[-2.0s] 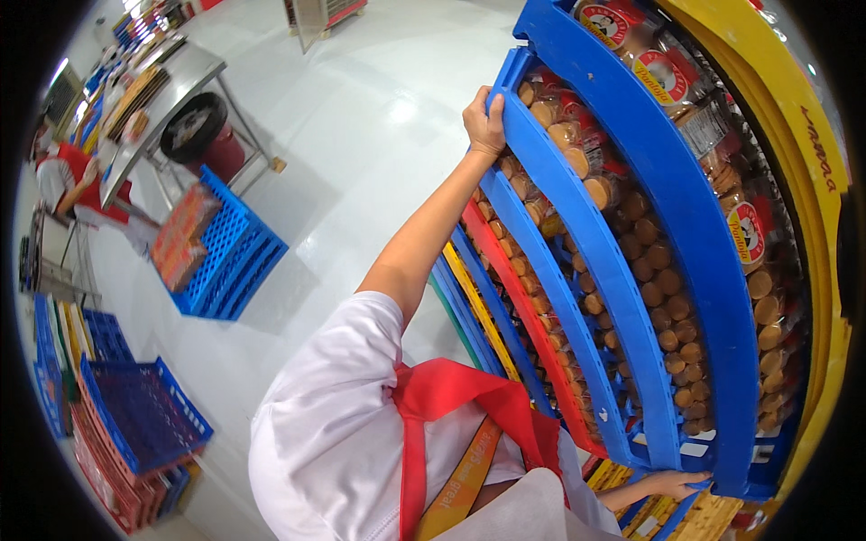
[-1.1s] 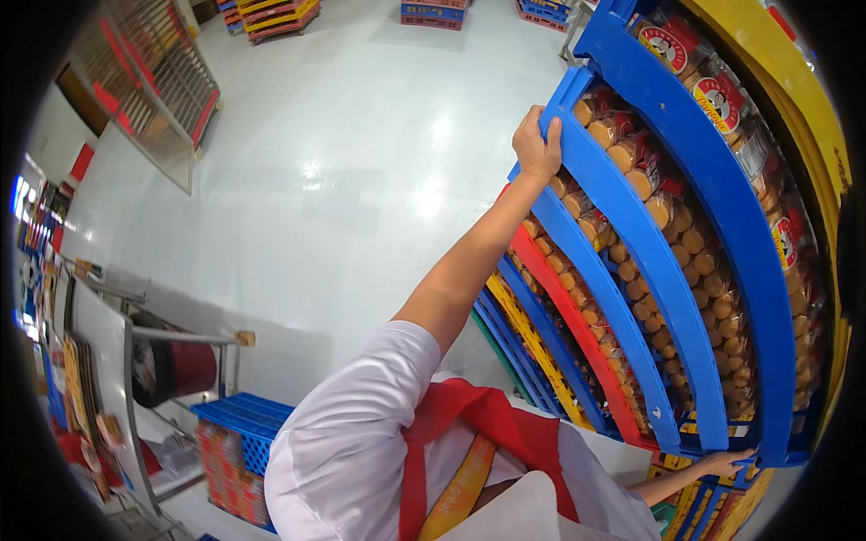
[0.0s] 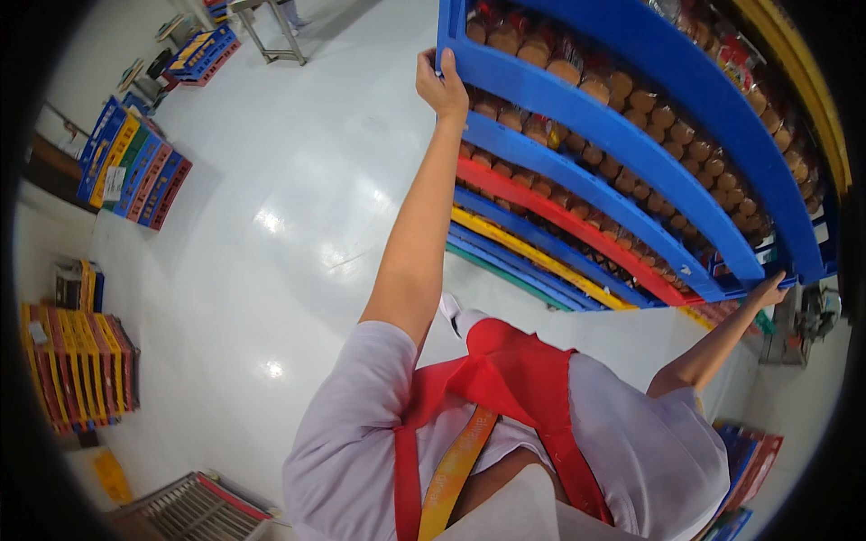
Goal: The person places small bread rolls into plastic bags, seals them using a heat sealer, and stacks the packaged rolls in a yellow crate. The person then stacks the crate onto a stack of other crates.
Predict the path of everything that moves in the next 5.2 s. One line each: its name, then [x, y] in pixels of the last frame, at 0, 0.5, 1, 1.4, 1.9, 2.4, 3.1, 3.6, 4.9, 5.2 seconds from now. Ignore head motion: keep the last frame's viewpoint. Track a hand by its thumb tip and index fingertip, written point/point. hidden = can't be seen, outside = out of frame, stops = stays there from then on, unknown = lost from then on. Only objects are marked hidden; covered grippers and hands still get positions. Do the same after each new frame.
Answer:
tall stack of colorful crates filled with bagged bread rolls: [629, 162] [620, 158] [630, 174] [628, 188] [630, 176] [622, 159] [649, 179] [672, 191] [724, 151] [711, 151]
left hand: [448, 50]/[444, 56] [463, 50]/[475, 55] [534, 20]/[542, 34] [563, 34]/[567, 44] [589, 40]/[596, 54] [596, 40]/[601, 59] [612, 51]/[612, 66] [622, 41]/[621, 56] [638, 30]/[636, 49] outside/[577, 16]
right hand: [784, 269]/[787, 274] [786, 282]/[787, 289] [784, 286]/[786, 293] [773, 286]/[777, 292] [776, 299]/[784, 314] [784, 261]/[794, 273] [771, 243]/[779, 260] [799, 288]/[801, 303] [792, 413]/[782, 431] [614, 372]/[590, 379]

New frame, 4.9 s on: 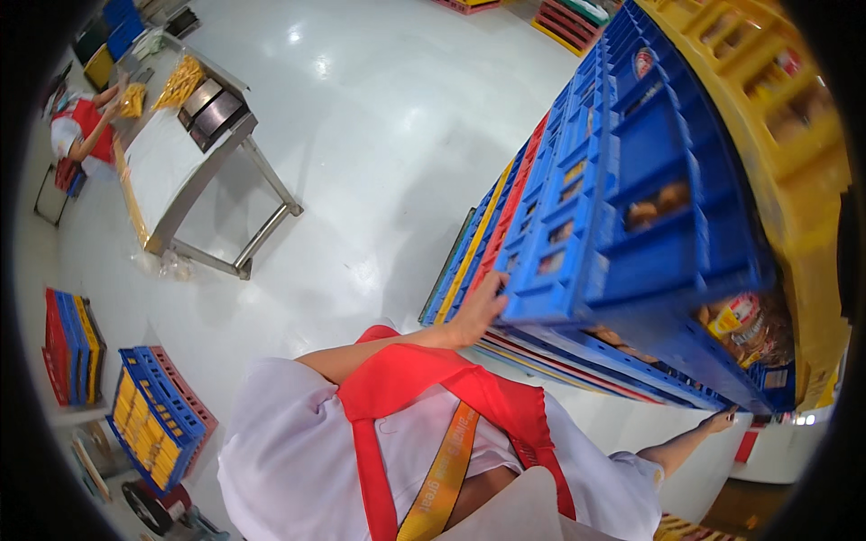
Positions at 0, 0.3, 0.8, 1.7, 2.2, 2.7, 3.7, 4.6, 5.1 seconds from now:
tall stack of colorful crates filled with bagged bread rolls: [643, 223] [627, 232] [627, 232] [627, 232] [645, 228] [642, 250] [656, 177] [671, 228] hidden
left hand: [507, 300]/[512, 287] [420, 303]/[433, 290] [439, 117]/[448, 113] [671, 115]/[675, 125] [723, 245]/[718, 256] [705, 251]/[699, 260] [710, 280]/[697, 293] [659, 260]/[656, 271] [622, 53]/[621, 56]
right hand: [740, 403]/[738, 407] [589, 425]/[578, 430] [426, 288]/[430, 297] [626, 68]/[632, 54] [635, 71]/[624, 49] [594, 39]/[564, 24] [619, 33]/[595, 14] [569, 55]/[552, 27] [630, 144]/[631, 151]

